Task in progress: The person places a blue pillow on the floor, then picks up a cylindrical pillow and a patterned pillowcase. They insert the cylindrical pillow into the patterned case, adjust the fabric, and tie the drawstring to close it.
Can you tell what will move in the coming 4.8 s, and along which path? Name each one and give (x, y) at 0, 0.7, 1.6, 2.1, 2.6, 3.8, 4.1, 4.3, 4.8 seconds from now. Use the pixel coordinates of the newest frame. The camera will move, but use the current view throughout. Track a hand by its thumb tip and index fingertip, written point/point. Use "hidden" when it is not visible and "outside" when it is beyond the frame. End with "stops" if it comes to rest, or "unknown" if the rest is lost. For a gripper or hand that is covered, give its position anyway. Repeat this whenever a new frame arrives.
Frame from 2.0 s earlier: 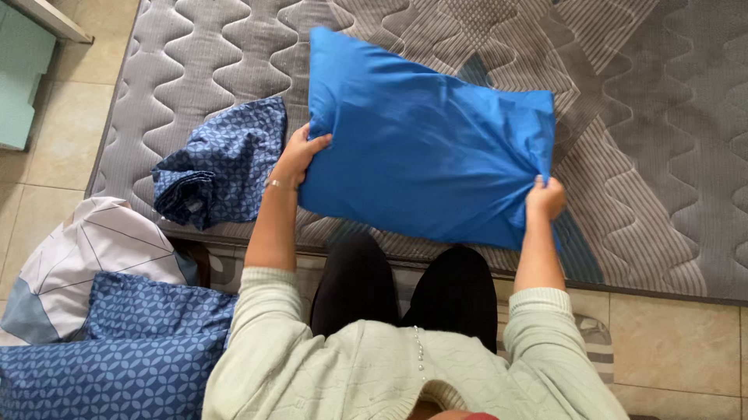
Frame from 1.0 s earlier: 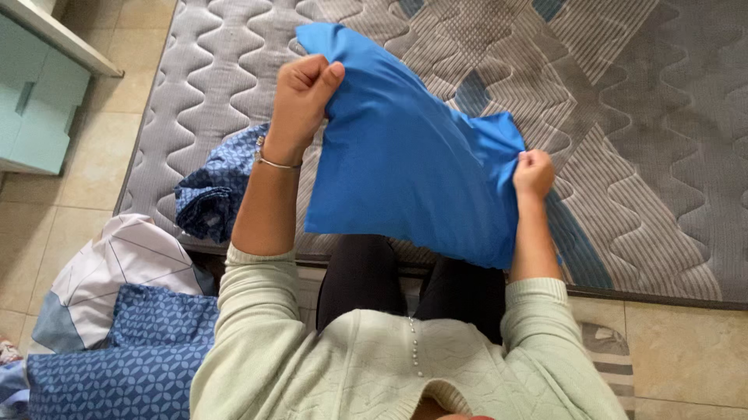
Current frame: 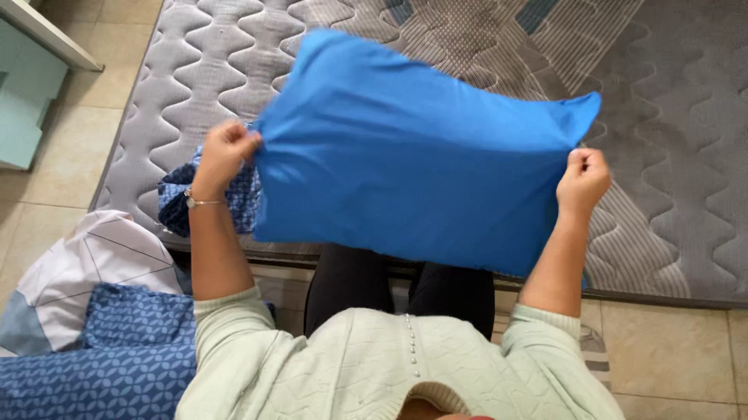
solid blue pillow: (415, 163) (435, 186) (432, 190) (322, 180) (158, 384) (73, 371) stops
left hand: (260, 138)/(250, 140) (382, 179)/(361, 151) (335, 169)/(322, 174) (138, 276)/(130, 279) outside (154, 296)/(100, 292) (297, 200)/(271, 176) (367, 203)/(355, 176) (457, 228)/(461, 198)
right hand: (574, 148)/(576, 154) (466, 174)/(496, 156) (519, 193)/(533, 201) (417, 139)/(419, 120) (182, 295)/(161, 261) (272, 235)/(269, 189) (380, 189)/(394, 153) (451, 204)/(474, 178) (528, 278)/(561, 270)

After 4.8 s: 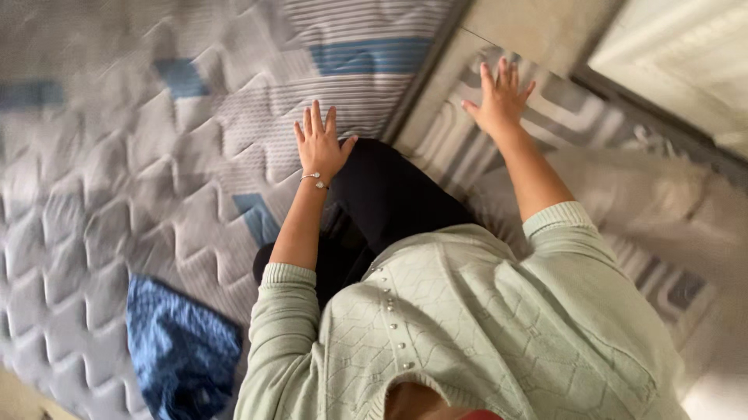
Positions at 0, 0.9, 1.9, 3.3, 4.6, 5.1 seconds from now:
beige cylindrical bolster pillow: (608, 198) (634, 245) (177, 40) (209, 95) (132, 128) (132, 128)
blue patterned drawstring pillowcase: (178, 338) (178, 338) (178, 338) (178, 338) outside (63, 209)
blue patterned drawstring pillowcase: (193, 397) (193, 397) (193, 397) (193, 397) (100, 99) (174, 99)
left hand: (355, 138)/(330, 107) (461, 157)/(466, 109) (174, 163)/(144, 176) (105, 275)/(68, 296) (186, 180)/(167, 170) (161, 148)/(103, 146)
right hand: (462, 105)/(484, 65) (607, 187)/(627, 188) (181, 99)/(194, 88) (272, 57)/outside (173, 44)/(149, 70) (190, 59)/(171, 72)

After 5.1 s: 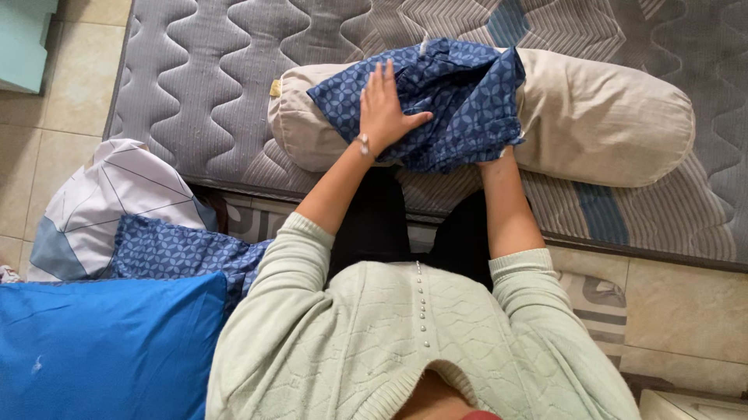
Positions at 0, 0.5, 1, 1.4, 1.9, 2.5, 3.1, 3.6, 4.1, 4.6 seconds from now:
blue patterned drawstring pillowcase: (403, 105) (400, 88) (401, 105) (422, 103) (441, 105) (466, 87) stops
blue patterned drawstring pillowcase: (479, 105) (544, 128) (530, 134) (530, 134) (625, 126) (515, 136) (428, 143) (359, 131) (168, 162) (149, 155)
left hand: (427, 113)/(399, 71) (290, 33)/(306, 21) (333, 83)/(330, 62) (397, 135)/(396, 82) (392, 130)/(381, 85) (415, 92)/(435, 95) (384, 120)/(395, 96) (337, 175)/(349, 135) (165, 170)/(184, 150) (187, 149)/(166, 166)
right hand: (497, 90)/(477, 81) (568, 90)/(552, 81) (600, 112)/(620, 107) (435, 129)/(462, 109) (631, 105)/(615, 105) (553, 136)/(551, 114) (497, 158)/(445, 137) (400, 144)/(396, 120) (234, 93)/(208, 109) (280, 77)/(275, 72)

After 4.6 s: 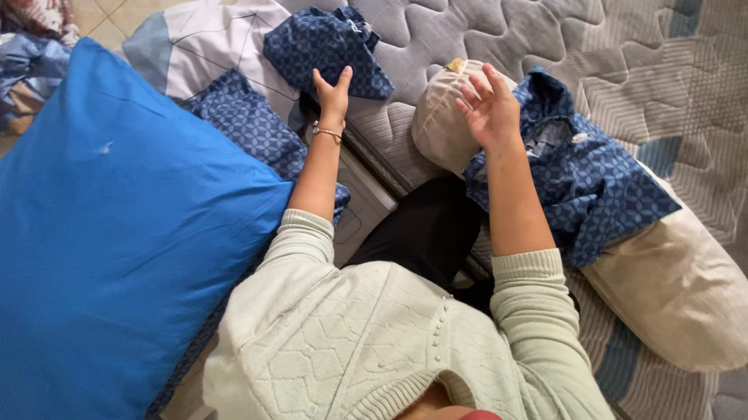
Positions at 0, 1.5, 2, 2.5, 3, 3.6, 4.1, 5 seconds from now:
blue patterned drawstring pillowcase: (590, 181) (553, 141) (529, 135) (587, 116) (599, 157) (576, 176) (576, 177) (551, 183)
blue patterned drawstring pillowcase: (325, 52) (380, 61) stops
left hand: (349, 68)/(315, 67) (552, 119)/(562, 103) (522, 85)/(529, 75) (575, 154)/(579, 143) (540, 165)/(543, 142) (546, 179)/(546, 175) (544, 186)/(551, 175) (573, 153)/(591, 159)
right hand: (493, 72)/(484, 63) outside (609, 181)/(608, 170) (553, 174)/(622, 133) (718, 192)/(701, 180) (733, 208)/(695, 206) (685, 207)/(686, 190) (589, 225)/(598, 205)

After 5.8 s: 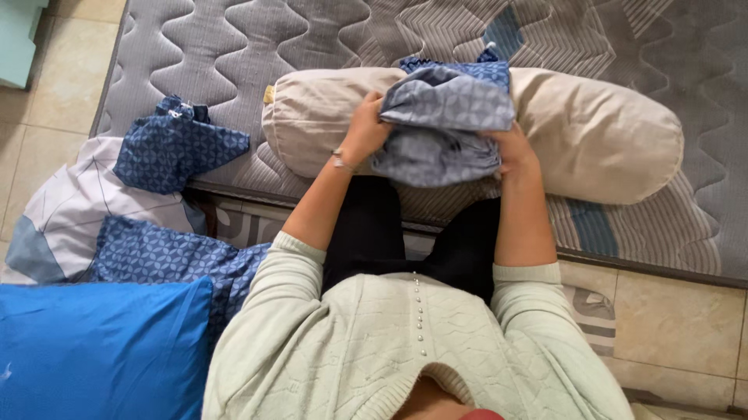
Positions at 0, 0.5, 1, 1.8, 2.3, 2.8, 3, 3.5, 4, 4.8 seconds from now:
blue patterned drawstring pillowcase: (444, 123) (450, 125) (449, 119) (432, 123) (430, 110) (439, 94) (427, 101) (420, 125) (426, 100) (447, 102)
left hand: (396, 112)/(399, 103) (399, 108)/(395, 99) (403, 120)/(391, 108) (401, 110)/(405, 97) (390, 97)/(398, 87) (383, 96)/(365, 79) (376, 119)/(382, 102) (407, 118)/(405, 95) (403, 66)/(404, 53) (401, 97)/(385, 86)
right hand: (478, 127)/(473, 105) (476, 135)/(473, 110) (490, 98)/(477, 97) (461, 128)/(471, 109) (474, 101)/(476, 93) (483, 101)/(507, 90) (463, 115)/(466, 114) (437, 139)/(451, 110) (446, 121)/(447, 95) (483, 80)/(472, 76)

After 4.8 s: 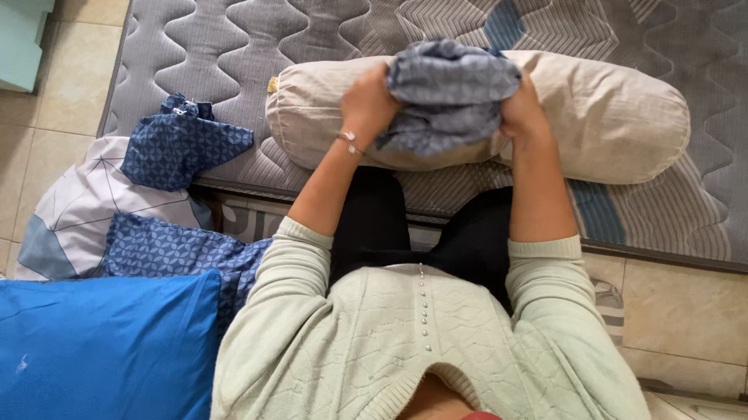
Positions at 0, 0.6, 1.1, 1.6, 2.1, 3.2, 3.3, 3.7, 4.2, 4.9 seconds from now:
blue patterned drawstring pillowcase: (448, 96) (440, 106) (444, 104) (445, 95) (452, 103) (454, 120) (446, 118) (466, 103) (455, 113) (444, 118)
left hand: (401, 92)/(384, 81) (397, 90)/(386, 76) (398, 95)/(389, 84) (388, 95)/(369, 75) (402, 120)/(391, 98) (404, 137)/(386, 115) (383, 101)/(374, 88) (413, 145)/(405, 113) (413, 141)/(405, 116) (388, 118)/(376, 103)
right hand: (484, 72)/(473, 68) (472, 92)/(469, 80) (483, 77)/(475, 67) (495, 67)/(487, 64) (508, 59)/(508, 66) (493, 92)/(495, 100) (491, 91)/(493, 100) (501, 72)/(502, 69) (498, 77)/(506, 70) (487, 96)/(488, 82)

